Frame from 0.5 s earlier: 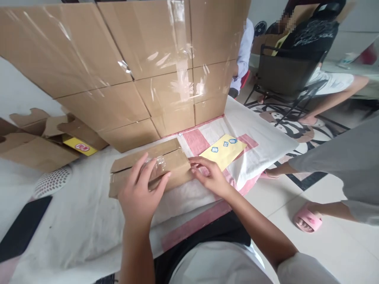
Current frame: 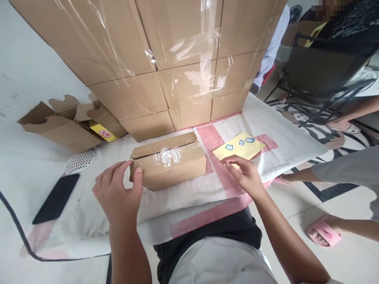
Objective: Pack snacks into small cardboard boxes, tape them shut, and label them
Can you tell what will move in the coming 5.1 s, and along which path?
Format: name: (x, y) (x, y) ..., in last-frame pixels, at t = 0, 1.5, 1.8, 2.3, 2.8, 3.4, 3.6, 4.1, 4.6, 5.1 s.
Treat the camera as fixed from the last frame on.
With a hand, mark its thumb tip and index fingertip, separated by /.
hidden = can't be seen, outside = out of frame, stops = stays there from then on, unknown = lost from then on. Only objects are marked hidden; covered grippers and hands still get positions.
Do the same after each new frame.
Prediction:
small brown cardboard box: (169, 162) (165, 156) (165, 156) (165, 155) (168, 156) (174, 155) (174, 154) (172, 151) (170, 150) (170, 146)
left hand: (138, 170)/(133, 160) (163, 159)/(166, 150) (162, 161)/(166, 149) (162, 161)/(166, 151) (163, 160)/(167, 152) (173, 149)/(174, 151) (175, 144)/(177, 152) (175, 143)/(174, 151) (170, 148)/(169, 156) (169, 144)/(170, 148)
right hand: (227, 164)/(224, 164) (179, 150)/(182, 156) (176, 148)/(179, 153) (178, 147)/(179, 152) (178, 146)/(178, 150) (188, 141)/(177, 136) (191, 140)/(182, 130) (196, 141)/(188, 138) (195, 139)/(186, 141) (190, 136)/(187, 138)

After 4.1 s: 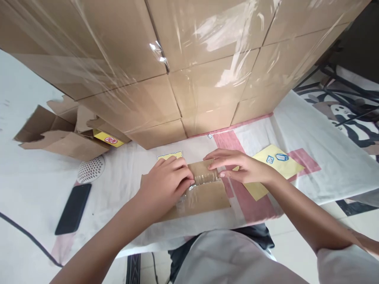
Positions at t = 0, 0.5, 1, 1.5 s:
left hand: (192, 176)/(190, 185) (186, 187)/(184, 198) (185, 183)/(187, 190) (186, 184)/(184, 185)
right hand: (219, 175)/(208, 172) (218, 172)/(207, 179) (211, 167)/(208, 171) (214, 169)/(206, 175)

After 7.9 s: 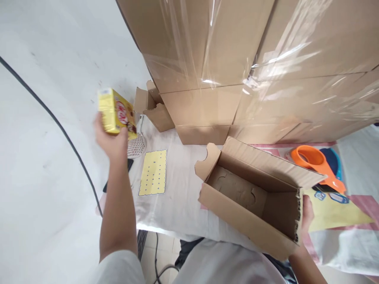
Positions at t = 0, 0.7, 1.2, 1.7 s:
small brown cardboard box: hidden hidden (235, 204) (234, 215)
yellow snack box: (117, 113) (250, 196) (228, 188) (227, 204)
white and brown snack packet: hidden outside outside (234, 151)
left hand: (127, 124)/(102, 111) (209, 195)/(243, 176) (207, 185)/(219, 175) (209, 146)/(201, 139)

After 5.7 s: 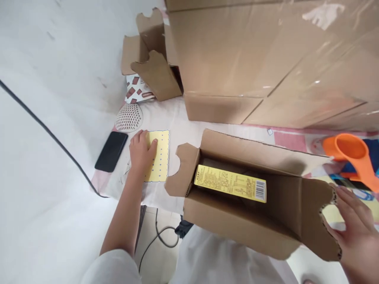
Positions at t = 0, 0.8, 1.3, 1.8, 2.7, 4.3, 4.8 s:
small brown cardboard box: (246, 197) (224, 195) (249, 206) (243, 200) (261, 179) (256, 180) (256, 180)
orange and blue tape dispenser: (354, 158) (354, 158) (354, 158) (354, 158) (330, 150) outside (376, 241)
left hand: (157, 141)/(151, 131) (152, 183)/(161, 157) (199, 221)/(201, 187) (211, 203)/(218, 192) (234, 195)/(259, 185) (343, 268)/(342, 247) (369, 283)/outside
right hand: (310, 207)/(328, 189) (357, 160)/(371, 143) (287, 190)/(293, 174) (375, 180)/(361, 174) (335, 144)/(327, 137) outside outside/(367, 233)

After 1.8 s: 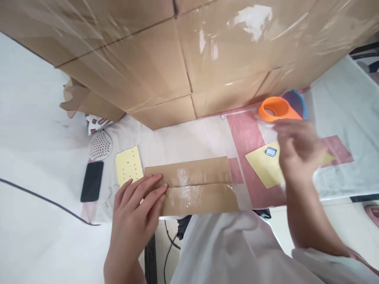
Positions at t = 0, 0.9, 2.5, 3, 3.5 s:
small brown cardboard box: (191, 186) (204, 163) (200, 166) stops
orange and blue tape dispenser: (281, 110) (279, 114) (338, 192) (325, 187) (360, 182)
left hand: (166, 198)/(169, 187) (191, 184)/(196, 169) (278, 213)/(265, 197) (295, 218)/(301, 195) (297, 210)/(303, 212)
right hand: (283, 133)/(273, 131) (271, 109)/(265, 104) (330, 171)/(314, 170) (307, 180)/(301, 177) (332, 172)/(339, 167)

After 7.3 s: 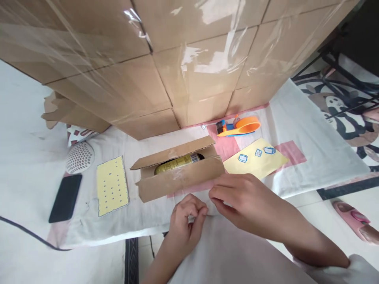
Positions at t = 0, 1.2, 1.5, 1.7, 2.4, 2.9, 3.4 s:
strip of clear tape: (208, 203) (173, 163) (175, 162) (176, 164) stops
left hand: (202, 210)/(195, 218) (170, 183)/(179, 169) (178, 182)/(185, 169) (178, 182)/(185, 170) (232, 207)/(240, 207) (243, 180)/(240, 165) (244, 181)/(241, 164)
right hand: (218, 195)/(224, 208) (187, 152)/(191, 157) (187, 154)/(194, 156) (187, 148)/(192, 144) (252, 157)/(252, 152) (247, 158)/(246, 156) (248, 157)/(247, 160)

